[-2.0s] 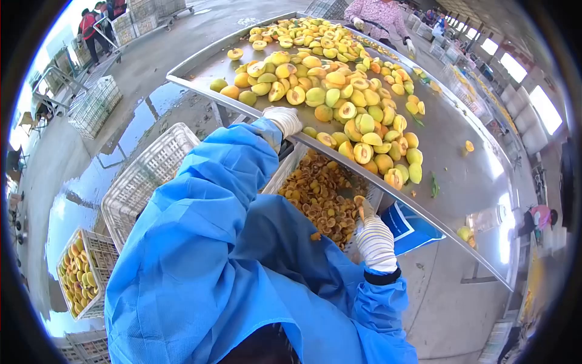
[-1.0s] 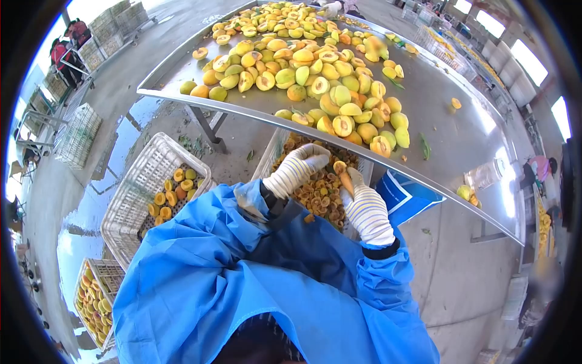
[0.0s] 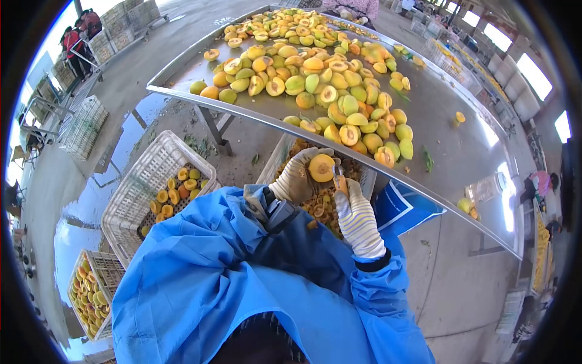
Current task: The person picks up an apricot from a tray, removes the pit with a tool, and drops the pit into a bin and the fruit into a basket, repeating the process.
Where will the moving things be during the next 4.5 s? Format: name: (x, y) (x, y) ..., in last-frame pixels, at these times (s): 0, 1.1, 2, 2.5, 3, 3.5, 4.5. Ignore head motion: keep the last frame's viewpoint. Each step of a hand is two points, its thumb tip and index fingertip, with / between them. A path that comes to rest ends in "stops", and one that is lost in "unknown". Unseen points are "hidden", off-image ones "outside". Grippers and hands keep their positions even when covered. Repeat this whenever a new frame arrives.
wooden-handled pitting tool: (340, 182) (322, 187) (315, 192) (318, 190) (319, 188) (319, 189) (340, 184)
yellow-orange apricot half: (321, 168) (321, 168) (316, 176) (321, 173) (322, 174) (323, 176) (305, 161)
left hand: (316, 150)/(331, 153) (314, 149)/(324, 158) (319, 157)/(322, 170) (324, 151)/(331, 164) (323, 150)/(330, 166) (325, 151)/(330, 169) (297, 133)/(311, 138)
right hand: (338, 194)/(343, 183) (313, 199)/(326, 181) (311, 203)/(319, 190) (310, 200)/(309, 203) (319, 195)/(314, 205) (315, 196)/(311, 209) (334, 194)/(341, 185)

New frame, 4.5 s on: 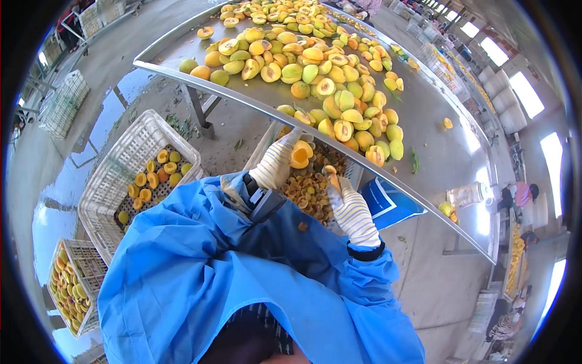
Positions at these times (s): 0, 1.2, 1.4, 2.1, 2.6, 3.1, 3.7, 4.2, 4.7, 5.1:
wooden-handled pitting tool: (334, 180) (334, 187) (324, 188) (329, 195) (340, 173) (328, 182) (320, 185) (318, 189) (320, 183) (313, 185)
yellow apricot half: hidden hidden hidden hidden (325, 150) (331, 166) (327, 169) (322, 172) stops
left hand: (297, 126)/(309, 132) (338, 73)/(328, 65) (311, 90)/(311, 78) (342, 88)/(326, 80) (322, 123)/(337, 133) (327, 142)/(338, 158) (329, 144)/(334, 162) (326, 145)/(331, 168) (323, 141)/(329, 155) (319, 142)/(325, 153)
right hand: (327, 191)/(334, 182) (332, 200)/(337, 172) (324, 202)/(328, 174) (326, 204)/(334, 177) (334, 185)/(344, 170) (320, 195)/(330, 192) (314, 195)/(316, 186) (309, 201)/(307, 198) (315, 191)/(322, 188) (311, 190)/(299, 200)

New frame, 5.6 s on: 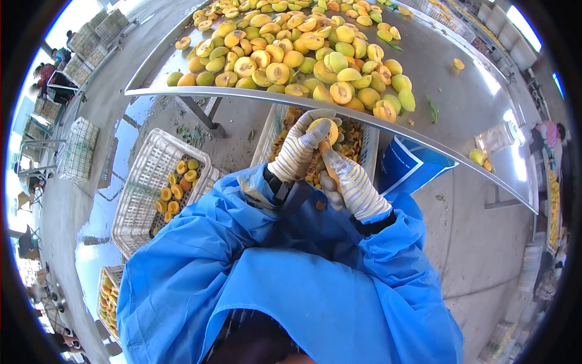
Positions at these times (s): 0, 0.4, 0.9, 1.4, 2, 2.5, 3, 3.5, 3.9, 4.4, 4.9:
wooden-handled pitting tool: (327, 155) (330, 163) (346, 145) (340, 152) (340, 147) (336, 144) (334, 152) (325, 159) (322, 163) (344, 156) (347, 163)
yellow apricot half: (277, 73) (277, 73) (277, 73) (277, 73) (301, 81) (331, 125) (320, 132) (324, 140) (323, 139) hidden hidden
left hand: (323, 117)/(335, 119) (321, 119)/(340, 121) (262, 119)/(261, 116) (183, 149)/(171, 142) (308, 82)/(300, 70) (315, 106)/(331, 110) (305, 100)/(335, 118) (327, 115)/(336, 131) (319, 106)/(341, 131) (281, 121)/(280, 115) (231, 88)/(223, 82)
right hand: (332, 148)/(321, 170) (341, 153)/(320, 175) (344, 154)/(340, 162) (336, 166)/(342, 167) (335, 161)/(338, 161) (330, 157)/(342, 149) (327, 166)/(335, 158) (318, 172)/(320, 178) (327, 164)/(318, 179) (343, 170)/(349, 157) (348, 175)/(346, 150)

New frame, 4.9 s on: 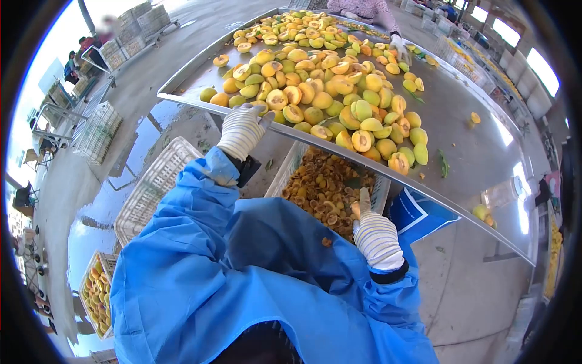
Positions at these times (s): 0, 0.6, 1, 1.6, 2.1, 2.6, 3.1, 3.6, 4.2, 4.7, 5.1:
wooden-handled pitting tool: (356, 208) (355, 198) (357, 194) (351, 198) (340, 206) (350, 207) (344, 206) (357, 204) (346, 212) (348, 206) (345, 198)
yellow-green apricot half: (293, 114) (304, 115) (343, 175) (344, 181) (342, 186) (353, 190) (345, 189) (322, 170) hidden hidden hidden
yellow-orange apricot half: (276, 99) (276, 99) (276, 99) (276, 99) (276, 99) (276, 99) (276, 99) (276, 99) (276, 99) (280, 99) (290, 101)
left hand: (263, 119)/(255, 111) (302, 109)/(297, 94) (330, 150)/(352, 161) (336, 158)/(351, 163) (337, 158)/(350, 171) (349, 157)/(354, 171) (345, 159)/(348, 168) (316, 139)/(329, 148) (212, 152)/(208, 147) (279, 99)/(284, 83) (291, 101)/(287, 90)
right hand: (356, 220)/(358, 196) (352, 213)/(356, 196) (349, 206)/(360, 200) (346, 208)/(359, 201) (329, 217)/(339, 210) (350, 211)/(337, 228) (346, 206)/(333, 229) (361, 204)/(346, 220) (347, 222)/(351, 199) (348, 215)/(347, 192) (342, 208)/(349, 185)

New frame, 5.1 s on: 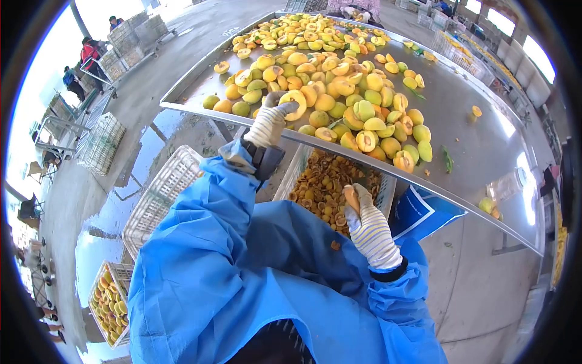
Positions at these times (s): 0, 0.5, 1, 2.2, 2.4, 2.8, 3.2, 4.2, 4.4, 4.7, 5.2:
wooden-handled pitting tool: (352, 198) (357, 192) (350, 199) (358, 201) (355, 206) (348, 215) (348, 215) (352, 199) (352, 201) (352, 203) (340, 204)
yellow-orange apricot half: (293, 105) (347, 174) (348, 181) (328, 169) (304, 174) hidden hidden hidden hidden hidden hidden
orange apricot half: hidden (273, 105) (273, 105) (273, 105) (273, 105) (273, 105) (276, 103) (340, 181) (344, 184) stops
left hand: (295, 105)/(290, 94) (337, 153)/(352, 153) (342, 152)/(352, 157) (315, 140)/(334, 148) (294, 149)/(312, 154) (220, 174)/(213, 165) (279, 102)/(266, 93) (322, 154)/(345, 162) (326, 160)/(348, 166) (327, 160)/(350, 169) (326, 161)/(347, 173)
right hand: (350, 208)/(356, 186) (350, 204)/(356, 196) (341, 210)/(347, 202) (361, 205)/(350, 219) (350, 212)/(356, 211) (342, 222)/(353, 218) (342, 223)/(353, 215) (347, 211)/(356, 199) (348, 213)/(359, 209) (348, 214)/(359, 212) (330, 219)/(336, 211)

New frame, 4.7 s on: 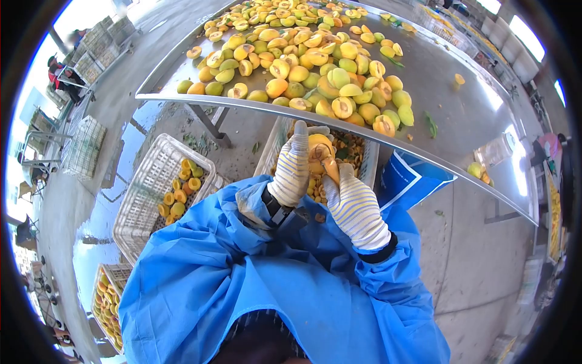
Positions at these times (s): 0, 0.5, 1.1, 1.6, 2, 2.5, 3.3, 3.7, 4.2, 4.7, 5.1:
wooden-handled pitting tool: (330, 168) (319, 171) (319, 180) (347, 171) (334, 172) (330, 179) (331, 167) (321, 174) (320, 173) (322, 169) (315, 175)
orange apricot half: (319, 148) (317, 151) (318, 157) (249, 146) hidden hidden hidden hidden hidden hidden hidden
yellow apricot half: (237, 91) (237, 91) (237, 91) (237, 91) (237, 91) (245, 77) (313, 150) (313, 153) (315, 154) (322, 150) (316, 159)
left hand: (298, 124)/(324, 133) (296, 125)/(322, 138) (314, 122)/(329, 144) (249, 124)/(255, 129) (220, 104)/(214, 91) (249, 84)/(243, 76) (298, 132)/(319, 131) (295, 127)/(316, 135) (306, 129)/(322, 139) (310, 130)/(326, 132) (319, 129)/(328, 147)
right hand: (326, 180)/(338, 177) (309, 187)/(315, 179) (329, 176)/(316, 196) (342, 179)/(349, 170) (331, 183)/(338, 172) (324, 189)/(333, 178) (326, 179)/(337, 173) (309, 188)/(318, 174) (316, 182)/(315, 194) (318, 174)/(314, 187) (315, 180)/(312, 200)

